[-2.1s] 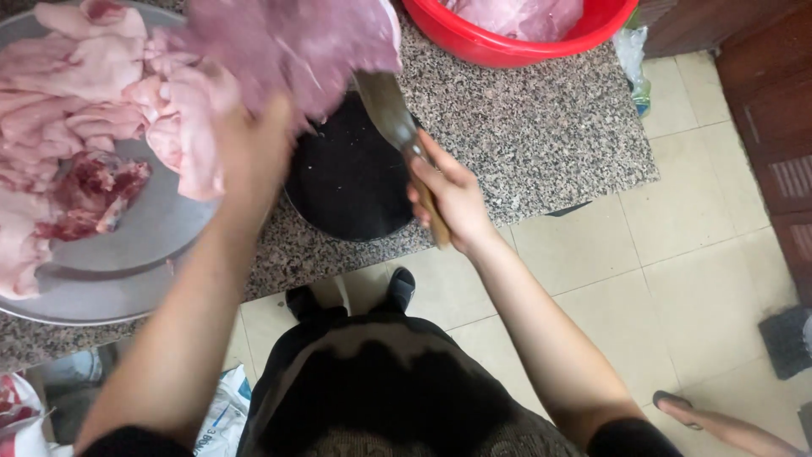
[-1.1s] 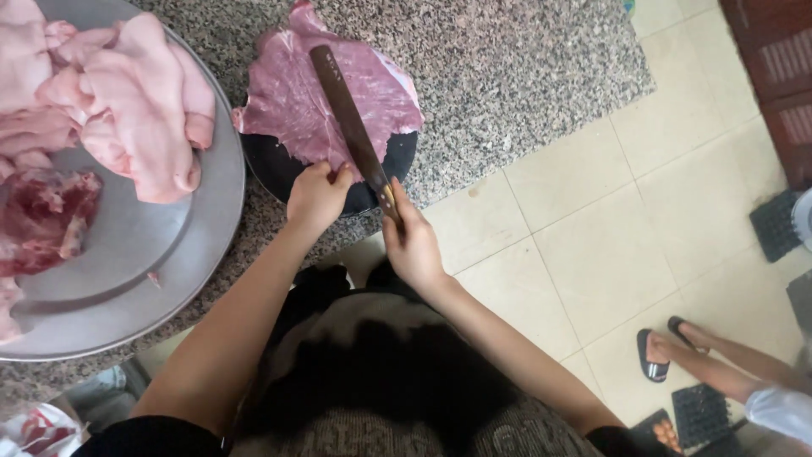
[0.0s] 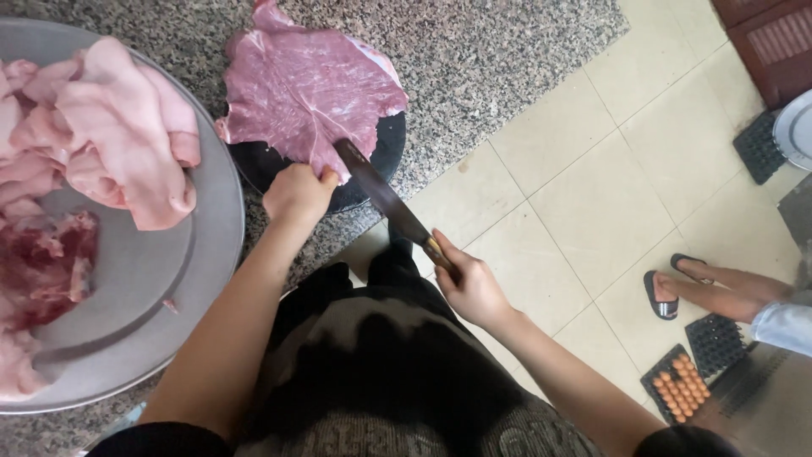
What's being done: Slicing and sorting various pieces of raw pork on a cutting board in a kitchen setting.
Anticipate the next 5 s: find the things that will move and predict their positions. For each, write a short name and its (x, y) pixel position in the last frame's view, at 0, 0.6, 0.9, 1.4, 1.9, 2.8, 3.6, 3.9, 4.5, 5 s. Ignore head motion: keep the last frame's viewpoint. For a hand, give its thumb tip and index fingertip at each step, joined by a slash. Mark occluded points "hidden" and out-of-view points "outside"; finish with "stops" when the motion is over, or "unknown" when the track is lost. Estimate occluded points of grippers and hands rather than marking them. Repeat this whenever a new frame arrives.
wooden-handled cleaver knife: (396, 209) (347, 144) (366, 170) (506, 149) (577, 79) (601, 14) (614, 21) (597, 18) (548, 27) (383, 51)
large flat slab of lean pork: (313, 91) (307, 85) (310, 80) (328, 100) (320, 96) (305, 80) outside outside stops
small dark red piece of pork: (46, 264) (46, 264) (46, 264) (46, 264) (46, 264) (46, 264) (46, 264) (46, 264) (46, 264) (7, 251)
left hand: (332, 171)/(313, 185) (327, 164)/(319, 151) (324, 161)/(313, 147) (276, 103)/(259, 82) (288, 69)/(223, 41) (286, 52)/(275, 79) outside outside (66, 318)/(71, 307) (88, 241)/(45, 276)
right hand: (437, 270)/(435, 229) (391, 213)/(384, 167) (410, 235)/(403, 192) (527, 220)/(536, 174) (625, 87)/(601, 70) outside outside outside outside outside

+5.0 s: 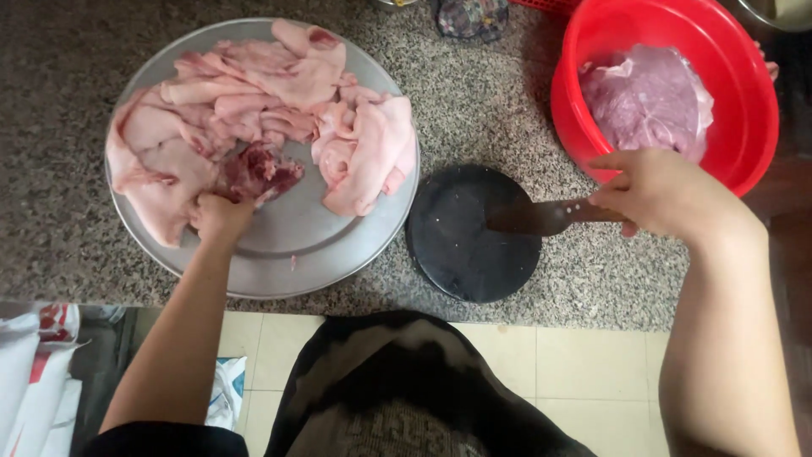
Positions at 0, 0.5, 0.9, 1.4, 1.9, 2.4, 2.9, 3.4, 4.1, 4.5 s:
wooden-handled cleaver knife: (553, 217) (538, 201) (540, 212) (545, 270) (592, 266) (573, 264) (572, 268) (565, 275) (533, 233) (531, 257)
small dark red piece of pork: (259, 173) (251, 170) (237, 161) (467, 228) (492, 216) (480, 212) (492, 219) (552, 178) (508, 234) (522, 235)
left hand: (251, 195)/(206, 195) (251, 175)/(233, 174) (227, 166)/(189, 159) (430, 204)/(439, 188) (448, 185)/(445, 150) (457, 183)/(438, 183) (470, 183)/(461, 171) (466, 194)/(458, 191) (474, 207)/(469, 176) (468, 206)/(460, 174)
right hand: (592, 200)/(593, 172) (577, 174)/(576, 145) (586, 197)/(584, 170) (595, 321)/(588, 300) (620, 328)/(618, 312) (595, 325)/(593, 312) (588, 325)/(585, 314) (582, 328)/(578, 318) (519, 320)/(525, 305) (525, 332)/(536, 316)

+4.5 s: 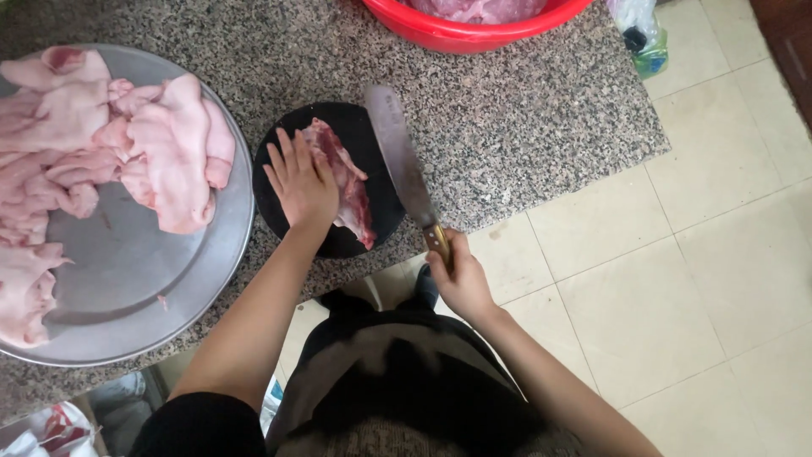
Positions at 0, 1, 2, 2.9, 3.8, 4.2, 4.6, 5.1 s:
wooden-handled cleaver knife: (409, 178) (375, 180) (357, 162) (450, 267) (372, 189) (369, 193) (338, 150) (361, 191)
left hand: (324, 157)/(301, 127) (335, 157)/(313, 124) (334, 151)/(313, 121) (325, 167)/(304, 124) (328, 169)/(310, 138) (327, 169)/(297, 136) (327, 169)/(295, 135) (319, 161)/(285, 134)
right hand: (433, 256)/(440, 234) (409, 237)/(410, 198) (390, 215)/(389, 180) (496, 311)/(483, 277) (402, 245)/(406, 210) (401, 249)/(402, 218) (372, 201)/(371, 170) (391, 244)/(390, 210)

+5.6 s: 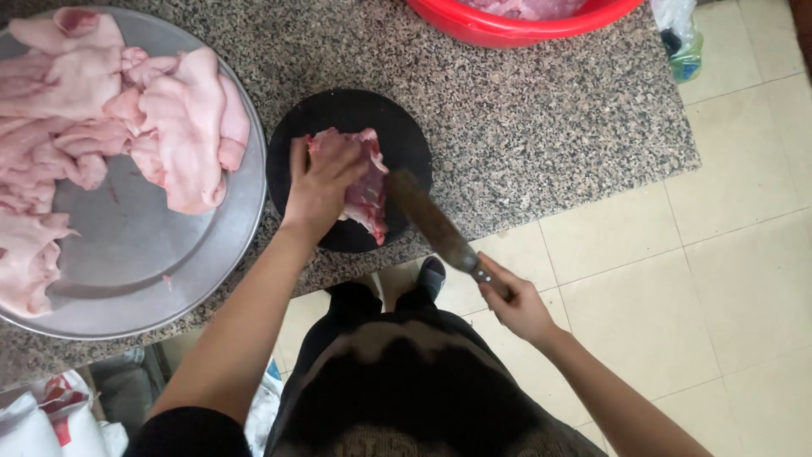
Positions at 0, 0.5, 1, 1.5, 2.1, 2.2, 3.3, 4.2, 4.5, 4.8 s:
wooden-handled cleaver knife: (445, 236) (396, 173) (387, 195) (380, 194) (366, 174) (372, 182) (404, 203) (405, 242) (447, 254) (410, 188)
left hand: (339, 185)/(363, 163) (342, 154)/(314, 146) (335, 145)/(319, 158) (331, 153)/(318, 164) (322, 150)/(310, 157) (321, 152)/(309, 157) (361, 236)/(362, 223) (348, 221)/(334, 215) (340, 213)/(315, 202) (343, 167)/(302, 169)
right hand: (479, 291)/(475, 255) (428, 242)/(438, 201) (423, 256)/(427, 221) (413, 253)/(418, 218) (401, 234)/(402, 200) (405, 243)/(406, 209) (440, 268)/(447, 232) (442, 296)/(440, 258) (483, 309)/(483, 272) (441, 267)/(449, 223)

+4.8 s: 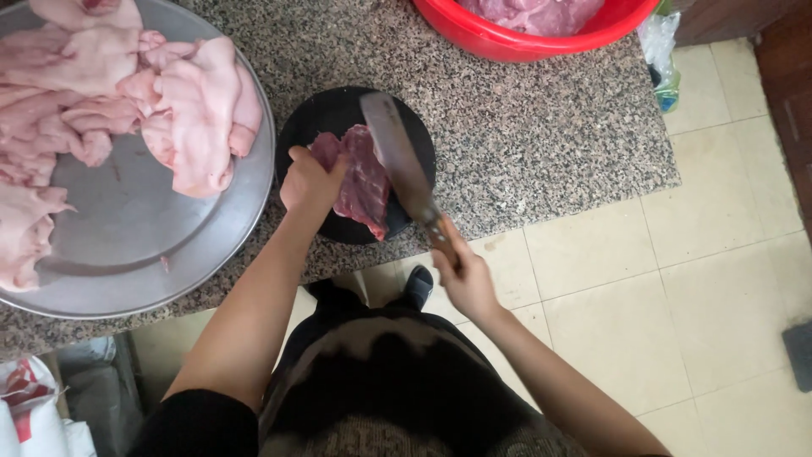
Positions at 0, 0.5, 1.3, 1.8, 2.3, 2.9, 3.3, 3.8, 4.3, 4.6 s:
wooden-handled cleaver knife: (409, 180) (383, 200) (356, 163) (373, 197) (426, 233) (355, 176) (364, 196) (388, 235) (441, 273) (396, 221)
small dark red piece of pork: (355, 178) (353, 177) (353, 175) (351, 176) (342, 176) (344, 173) (337, 175) (342, 173) (343, 180) (340, 182)
left hand: (345, 158)/(304, 158) (331, 149)/(316, 164) (334, 160)/(316, 163) (324, 164)/(307, 158) (310, 186)/(305, 173) (341, 212)/(342, 200) (340, 206)/(341, 198) (334, 221)/(338, 205) (325, 245)/(336, 223) (340, 238)/(344, 219)
right hand: (434, 258)/(443, 216) (418, 263)/(423, 224) (388, 225)/(390, 188) (403, 256)/(408, 220) (460, 291)/(460, 255) (387, 241)/(392, 203) (396, 259)/(401, 223) (426, 291)/(425, 253) (484, 324)/(476, 289) (439, 280)/(436, 244)

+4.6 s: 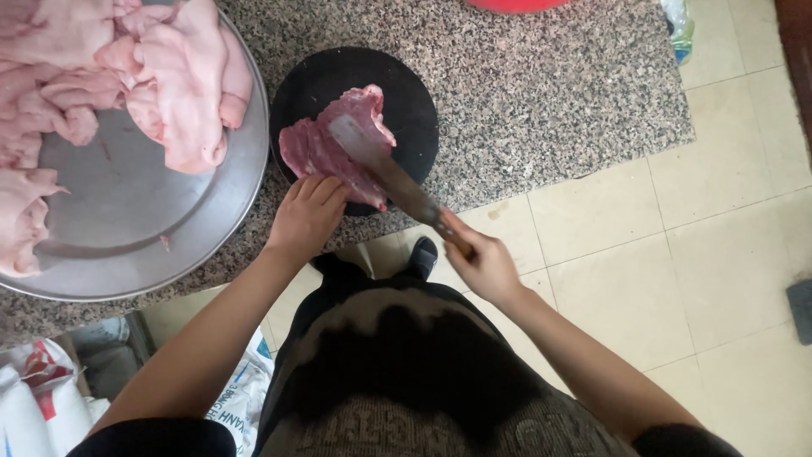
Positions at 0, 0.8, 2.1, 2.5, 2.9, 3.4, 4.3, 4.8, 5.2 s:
wooden-handled cleaver knife: (400, 188) (475, 207) (528, 202) (572, 233) (583, 235) (583, 230) (476, 184) (471, 193) (458, 185)
small dark red piece of pork: (339, 146) (345, 144) (381, 107) (563, 56) (581, 79) (641, 105) (389, 118) (377, 125) (370, 115)
left hand: (342, 207)/(345, 187) (326, 171)/(295, 175) (381, 74)/(387, 53) outside (628, 35)/(614, 47) (694, 67)/(684, 81) (369, 114)/(350, 91) (340, 104)/(326, 98) (387, 162)/(390, 147)
right hand: (446, 248)/(443, 211) (507, 270)/(511, 235) (520, 272)/(545, 242) (543, 295)/(573, 273) (549, 295)/(581, 277) (547, 289)/(578, 271) (499, 250)/(516, 223) (506, 250)/(516, 221) (504, 242)/(509, 213)

